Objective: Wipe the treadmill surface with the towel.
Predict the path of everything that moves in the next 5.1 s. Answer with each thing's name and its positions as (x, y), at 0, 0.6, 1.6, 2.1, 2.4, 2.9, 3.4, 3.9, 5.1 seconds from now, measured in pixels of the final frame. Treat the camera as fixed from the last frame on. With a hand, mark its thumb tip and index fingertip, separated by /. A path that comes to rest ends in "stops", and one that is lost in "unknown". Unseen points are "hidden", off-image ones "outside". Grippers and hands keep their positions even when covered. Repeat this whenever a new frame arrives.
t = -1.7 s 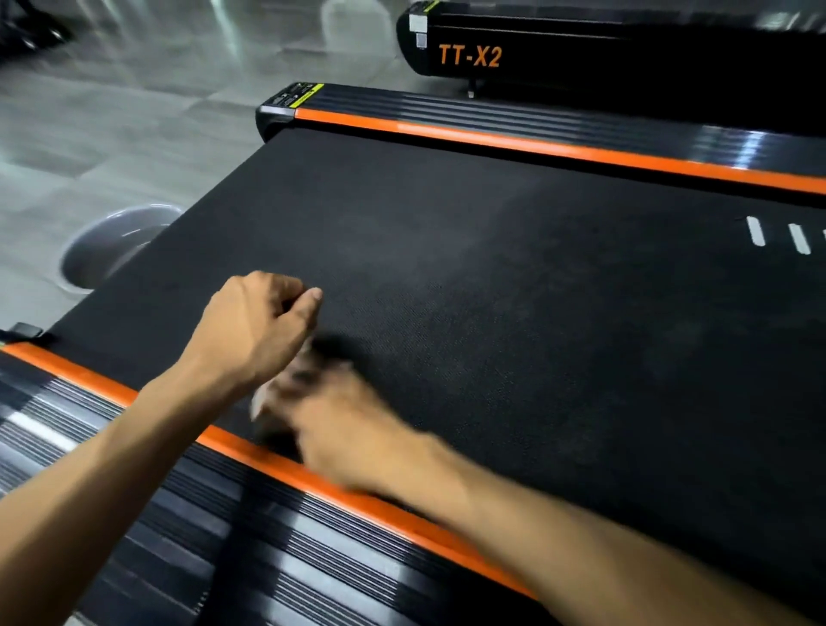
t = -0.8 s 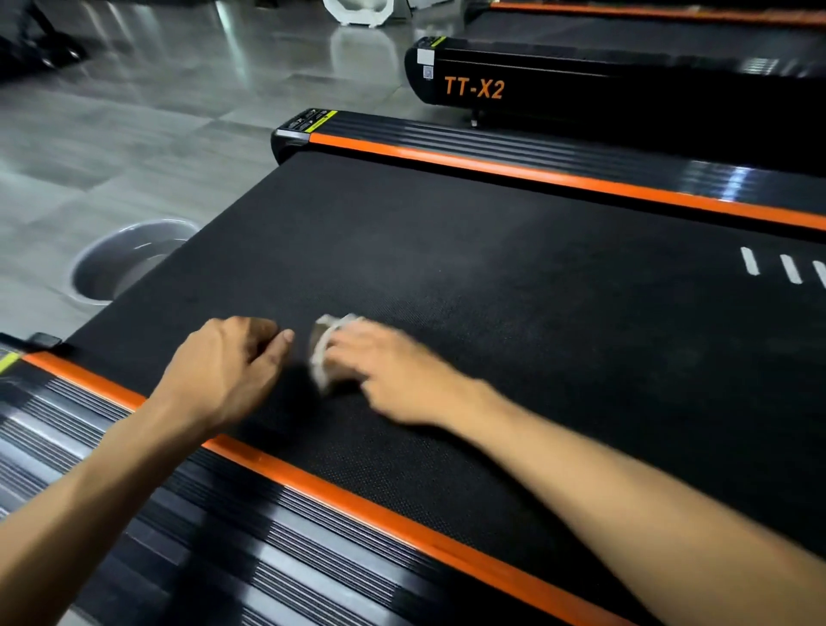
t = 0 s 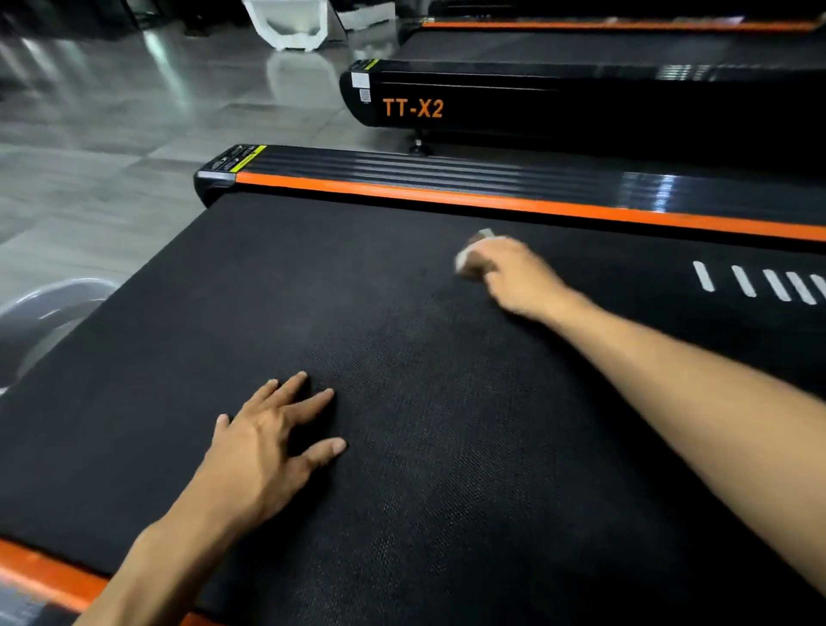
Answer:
brown towel with white trim: (476, 254) (335, 320) (543, 237) (241, 476) (419, 272) (301, 454) (413, 389) (487, 505) (323, 454)
left hand: (356, 438)/(336, 384) (339, 442)/(340, 382) (270, 471)/(259, 385) (218, 467)/(230, 398) (188, 466)/(223, 409) (218, 451)/(240, 395) (245, 452)/(266, 406) unknown
right hand: (496, 278)/(460, 274) (372, 339)/(331, 340) (549, 256)/(532, 245) (304, 484)/(243, 471) (444, 296)/(412, 278) (378, 447)/(315, 425) (459, 422)/(407, 397) (529, 545)/(457, 516) (351, 406)/(340, 400)

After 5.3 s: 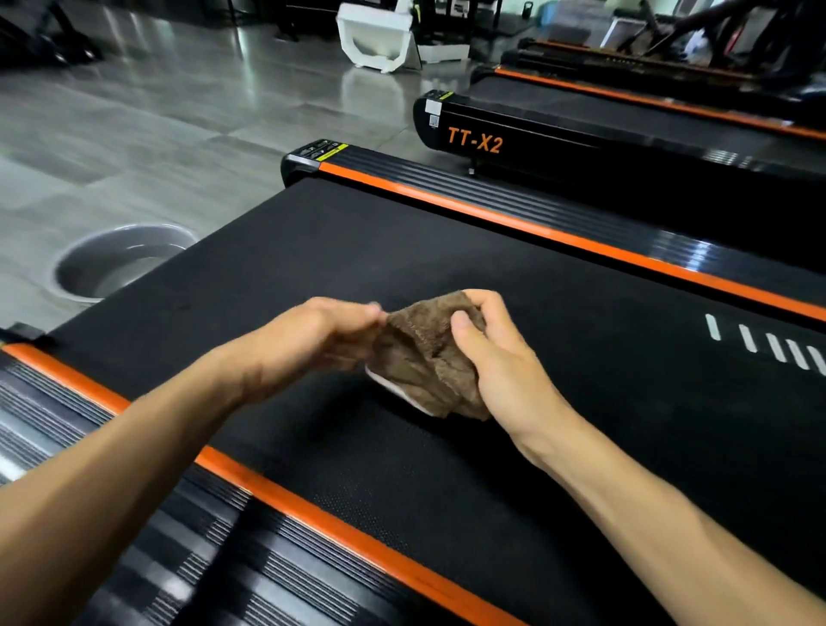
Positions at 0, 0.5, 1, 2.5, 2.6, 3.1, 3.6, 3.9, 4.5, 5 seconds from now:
brown towel with white trim: (429, 355) (408, 353) (408, 380) (459, 368) (470, 359) (359, 372) (343, 345) (282, 385) (276, 396) (259, 384)
left hand: (385, 311)/(397, 333) (368, 293)/(375, 297) (387, 388)/(410, 334) (307, 385)/(319, 379) (302, 382)/(314, 377) (258, 368)/(270, 359) (186, 414)/(183, 420) (207, 430)/(194, 426) (195, 443)/(166, 430) (188, 437)/(166, 436)
right hand: (460, 308)/(443, 309) (470, 362)/(479, 360) (405, 335)/(396, 318) (475, 362)/(464, 339) (459, 358)/(472, 330) (383, 404)/(357, 372) (317, 393)/(314, 360) (251, 409)/(259, 377) (244, 445)/(260, 377) (237, 429)/(257, 374)

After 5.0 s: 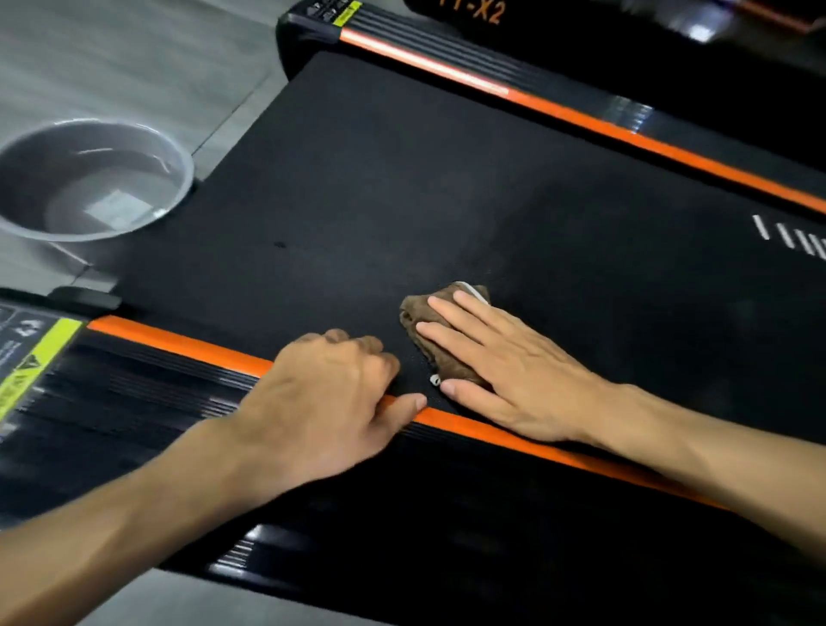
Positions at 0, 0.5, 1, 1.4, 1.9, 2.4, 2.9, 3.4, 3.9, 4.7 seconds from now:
brown towel with white trim: (443, 330) (440, 321) (480, 208) (430, 290) (509, 223) (565, 176) (544, 166) (417, 191) (438, 119) (385, 150)
left hand: (422, 401)/(371, 401) (433, 385)/(394, 376) (442, 403)/(397, 379) (447, 411)/(390, 393) (427, 400)/(392, 382) (460, 307)/(443, 299) (394, 245)/(398, 221) (386, 233)/(389, 215) (391, 230)/(385, 220) (388, 230)/(379, 216)
right hand: (444, 382)/(423, 318) (434, 373)/(417, 318) (454, 231)/(452, 210) (465, 309)/(436, 279) unknown

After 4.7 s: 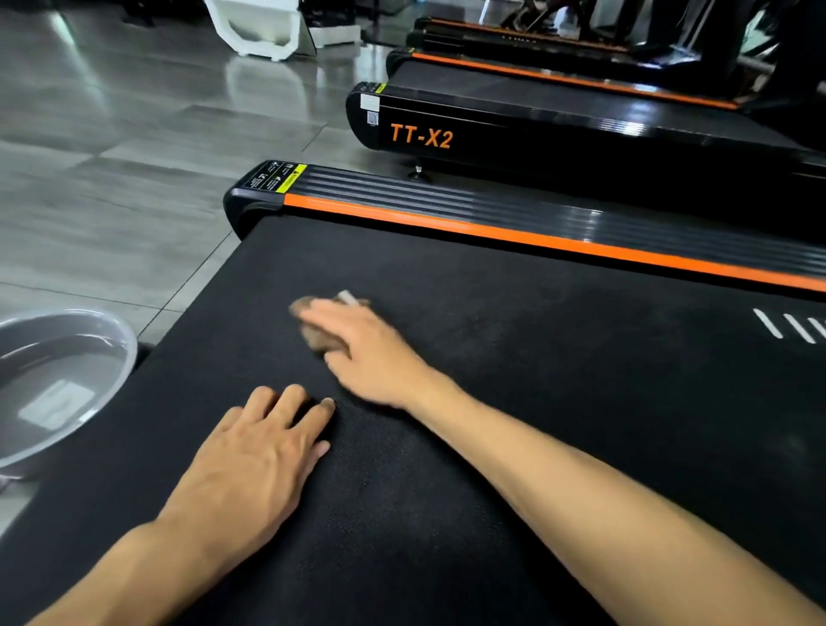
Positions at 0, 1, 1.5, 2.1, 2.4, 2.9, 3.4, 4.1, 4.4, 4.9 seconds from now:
brown towel with white trim: (325, 323) (431, 270) (340, 452) (242, 621) (417, 384) (472, 570) (214, 588) (189, 581) (371, 352) (261, 401)
left hand: (324, 440)/(320, 408) (321, 441)/(322, 406) (257, 443)/(294, 454) (209, 432)/(258, 392) (212, 429)/(262, 385) (215, 426)/(261, 387) (200, 435)/(257, 381) (194, 442)/(254, 390) (177, 436)/(236, 395) (185, 400)/(216, 374)
right hand: (347, 347)/(318, 316) (433, 295)/(412, 283) (371, 492)/(326, 458) outside (431, 418)/(396, 398) (525, 617)/(464, 609) outside (276, 600)/(202, 588) (370, 383)/(350, 356) (310, 420)/(271, 404)

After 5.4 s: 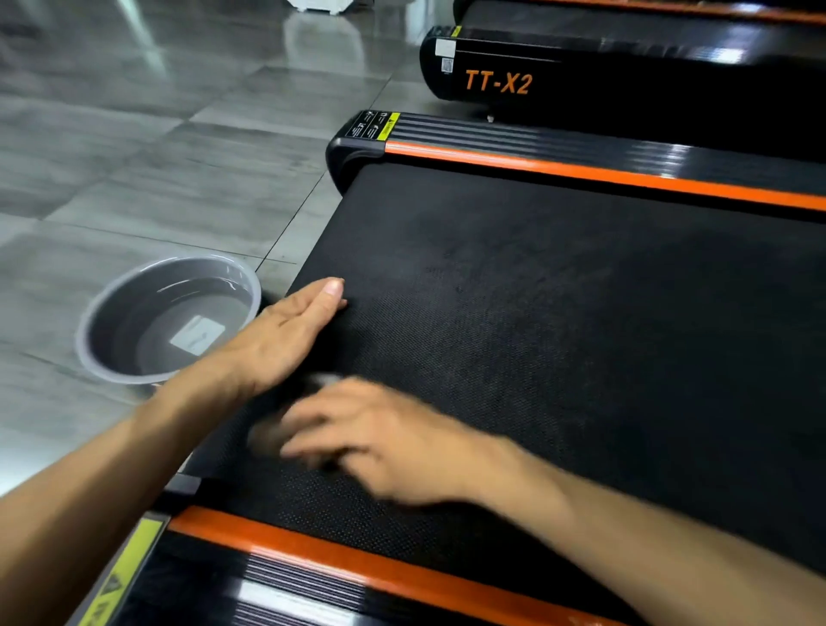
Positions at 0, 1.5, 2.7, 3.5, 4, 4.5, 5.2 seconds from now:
brown towel with white trim: (297, 421) (436, 271) (366, 367) (434, 294) (492, 206) (532, 186) (528, 185)
left hand: (343, 278)/(345, 278) (328, 268)/(335, 274) (364, 315)/(348, 282) (386, 273)/(391, 247) (384, 287)/(382, 265) (384, 284)/(372, 261) (385, 280)/(371, 248)
right hand: (361, 444)/(307, 436) (440, 303)/(414, 285) (404, 390)/(375, 373) (481, 312)/(446, 295) (494, 237)/(473, 219) (520, 207)/(515, 201) (518, 201)/(513, 197)

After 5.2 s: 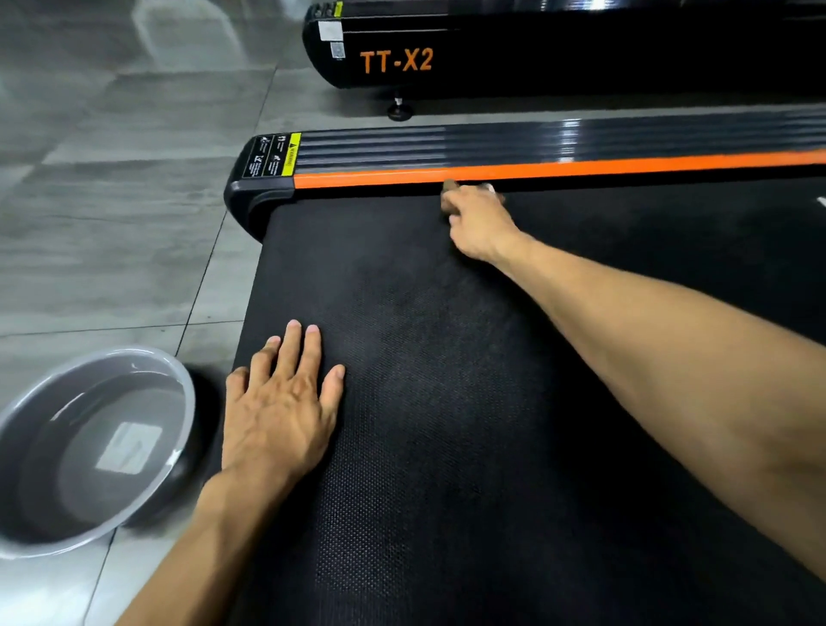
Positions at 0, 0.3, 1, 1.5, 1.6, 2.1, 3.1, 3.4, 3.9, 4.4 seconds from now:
brown towel with white trim: (465, 199) (402, 256) (355, 468) (412, 458) (429, 438) (440, 391) (376, 401) (385, 387) (388, 394) (389, 400)
left hand: (337, 367)/(311, 325) (325, 356)/(303, 316) (337, 413)/(283, 356) (383, 421)/(358, 410) (396, 405)/(367, 395) (424, 424)/(417, 385) (324, 387)/(334, 346) (349, 396)/(356, 328) (346, 395)/(355, 328) (349, 402)/(358, 334)
right hand: (459, 219)/(451, 214) (405, 294)/(383, 277) (381, 506)/(328, 489) (432, 493)/(390, 486) (451, 466)/(415, 460) (444, 413)/(431, 393) (355, 423)/(362, 398) (355, 432)/(367, 392) (354, 437)/(371, 391) (352, 439)/(371, 390)

